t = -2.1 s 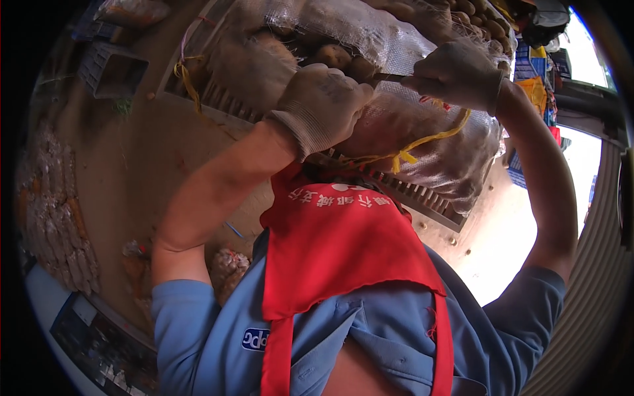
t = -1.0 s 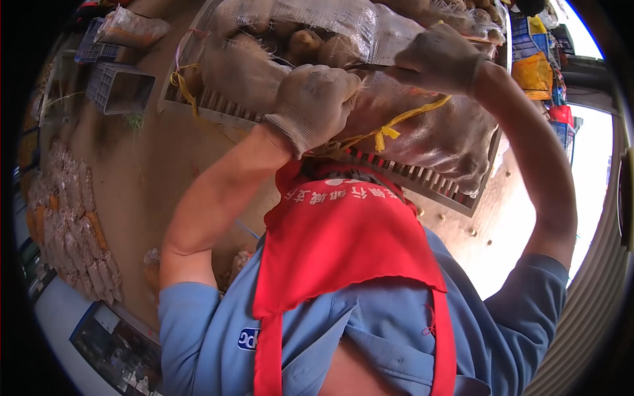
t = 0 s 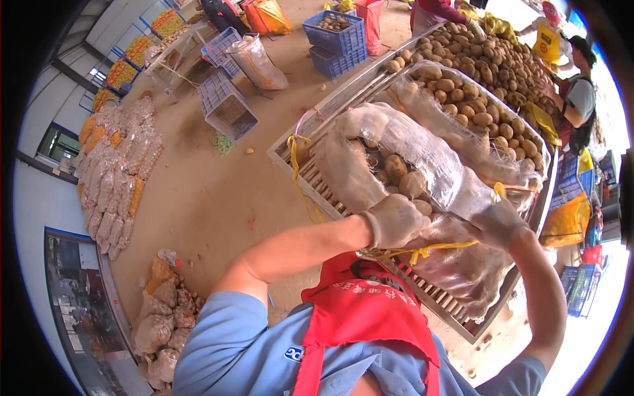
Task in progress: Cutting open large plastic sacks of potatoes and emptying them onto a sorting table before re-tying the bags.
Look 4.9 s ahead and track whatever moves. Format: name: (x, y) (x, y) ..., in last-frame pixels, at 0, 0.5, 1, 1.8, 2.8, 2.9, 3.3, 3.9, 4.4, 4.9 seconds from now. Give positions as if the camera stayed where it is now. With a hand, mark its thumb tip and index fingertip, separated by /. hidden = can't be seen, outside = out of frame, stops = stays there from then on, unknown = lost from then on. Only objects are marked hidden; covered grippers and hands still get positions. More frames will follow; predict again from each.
white woven sack of potatoes: (416, 193) (435, 206) (427, 205) (429, 209) (431, 211) (432, 209) (430, 210) (437, 215) stops
small knife: (464, 220) (498, 227) (449, 216) (480, 223) (518, 236) (510, 230) (490, 226) (517, 247) (498, 232) (497, 256)
yellow plastic cord: (418, 252) (435, 250) (424, 251) (435, 264) (445, 273) (443, 273) (455, 265) (457, 278) (455, 275) (457, 282)
left hand: (420, 234)/(416, 229) (435, 231)/(423, 223) (429, 229)/(429, 224) (425, 237)/(427, 232) (432, 248)/(433, 244) (440, 250)/(438, 245) (455, 251)/(445, 242) (447, 258)/(444, 255) (473, 257)/(459, 249) (454, 268)/(454, 266)
right hand: (472, 226)/(483, 233) (503, 235)/(506, 241) (457, 222)/(469, 224) (488, 227)/(501, 229) (522, 245)/(530, 250) (516, 240)/(522, 244) (498, 229)/(504, 229) (517, 248)/(526, 249) (506, 236)/(514, 238) (498, 259)/(509, 258)

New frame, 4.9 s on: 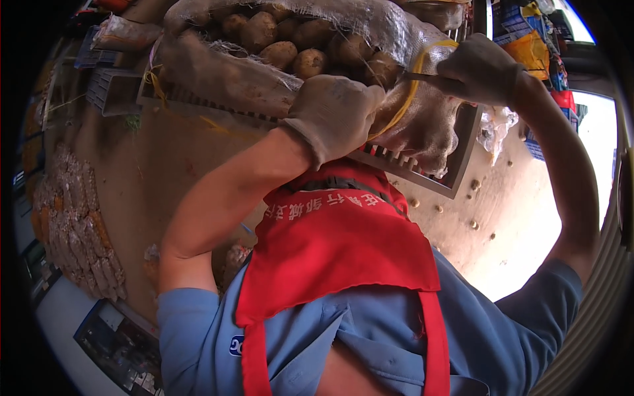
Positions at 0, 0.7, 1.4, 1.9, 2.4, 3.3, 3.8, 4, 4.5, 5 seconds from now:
white woven sack of potatoes: (312, 54) (313, 57) (316, 65) (320, 72) (322, 64) (321, 70) (318, 66) (320, 65) (319, 72) (306, 65)
small knife: (431, 78) (435, 75) (465, 91) (454, 121) (436, 115) (445, 145) (453, 130) (445, 144) (480, 169) hidden
yellow plastic cord: (386, 127) (399, 137) (407, 156) (404, 157) (414, 171) (412, 176) (410, 176) (407, 177) (394, 185) (396, 179)
left hand: (369, 108)/(368, 105) (384, 115)/(379, 118) (404, 133)/(392, 122) (390, 141)/(391, 137) (406, 131)/(402, 124) (379, 167)/(380, 160) (394, 156)/(392, 142) (388, 162)/(385, 154) (372, 174)/(374, 168) (326, 125)/(334, 115)
right hand: (434, 81)/(452, 78) (446, 78)/(461, 81) (479, 104)/(483, 103) (461, 130)/(478, 134) (447, 123)/(461, 126) (451, 155)/(465, 162) (458, 142)/(458, 153) (449, 152)/(462, 164) (477, 179)/(480, 195) (457, 150)/(444, 161)

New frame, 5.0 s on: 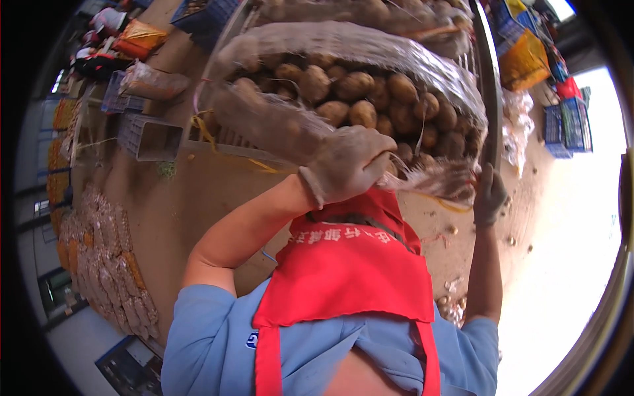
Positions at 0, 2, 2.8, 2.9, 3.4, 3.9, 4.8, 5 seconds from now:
white woven sack of potatoes: (347, 107) (357, 98) (347, 87) (347, 87) (347, 87) (347, 87) (351, 97) (351, 97)
small knife: hidden hidden hidden (442, 163) (219, 130) hidden hidden hidden
yellow plastic cord: (441, 202) (365, 190) (306, 197) (289, 193) (212, 184) (223, 159) (195, 121) (195, 121)
left hand: (384, 157)/(389, 148) (322, 137)/(326, 124) (231, 214)/(228, 200) (221, 209)/(220, 198) (186, 199)/(187, 195) (198, 179)/(201, 175) (263, 82)/(266, 71) (262, 82)/(265, 72)
right hand: (489, 165)/(479, 178) (486, 184)/(477, 188) (483, 193)/(477, 192) (447, 180)/(438, 181) (222, 130)/(229, 141) (228, 148)/(225, 138) (411, 150)/(408, 146) (410, 151)/(407, 148)

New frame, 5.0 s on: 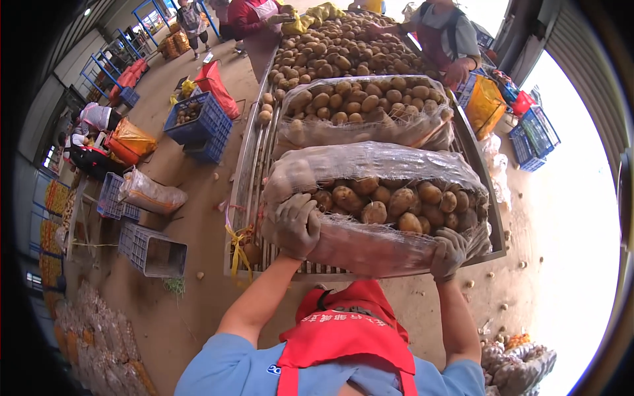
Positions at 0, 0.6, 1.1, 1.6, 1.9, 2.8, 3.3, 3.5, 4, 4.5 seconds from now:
left hand: (313, 211)/(314, 202) (309, 210)/(312, 201) (310, 209)/(311, 200) (311, 208)/(312, 200) (312, 208)/(312, 199) (309, 210)/(310, 201) (306, 209)/(307, 200) (305, 209)/(306, 200) (306, 204)/(306, 195) (293, 292)/(295, 288)
right hand: (442, 241)/(438, 239) (441, 240)/(438, 239) (440, 239)/(437, 238) (441, 237)/(437, 236) (441, 238)/(438, 237) (448, 233)/(445, 230) (448, 236)/(444, 234) (447, 237)/(443, 234) (446, 232)/(443, 230) (418, 234)/(420, 218)

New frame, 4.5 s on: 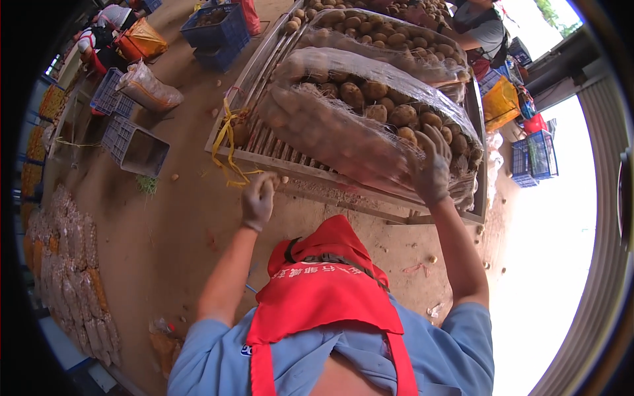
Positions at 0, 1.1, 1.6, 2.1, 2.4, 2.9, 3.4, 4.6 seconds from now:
left hand: (269, 182)/(272, 180) (247, 255)/(253, 257) (246, 263)/(252, 265) (243, 270)/(248, 273) (243, 267)/(248, 268) (244, 259)/(248, 260) (247, 250)/(251, 252) (254, 241)/(257, 245)
right hand: (411, 152)/(418, 136) (404, 128)/(408, 111) (409, 124)/(423, 108) (406, 127)/(425, 113) (406, 132)/(423, 114) (403, 136)/(418, 119) (403, 136)/(416, 122) (407, 131)/(420, 121)

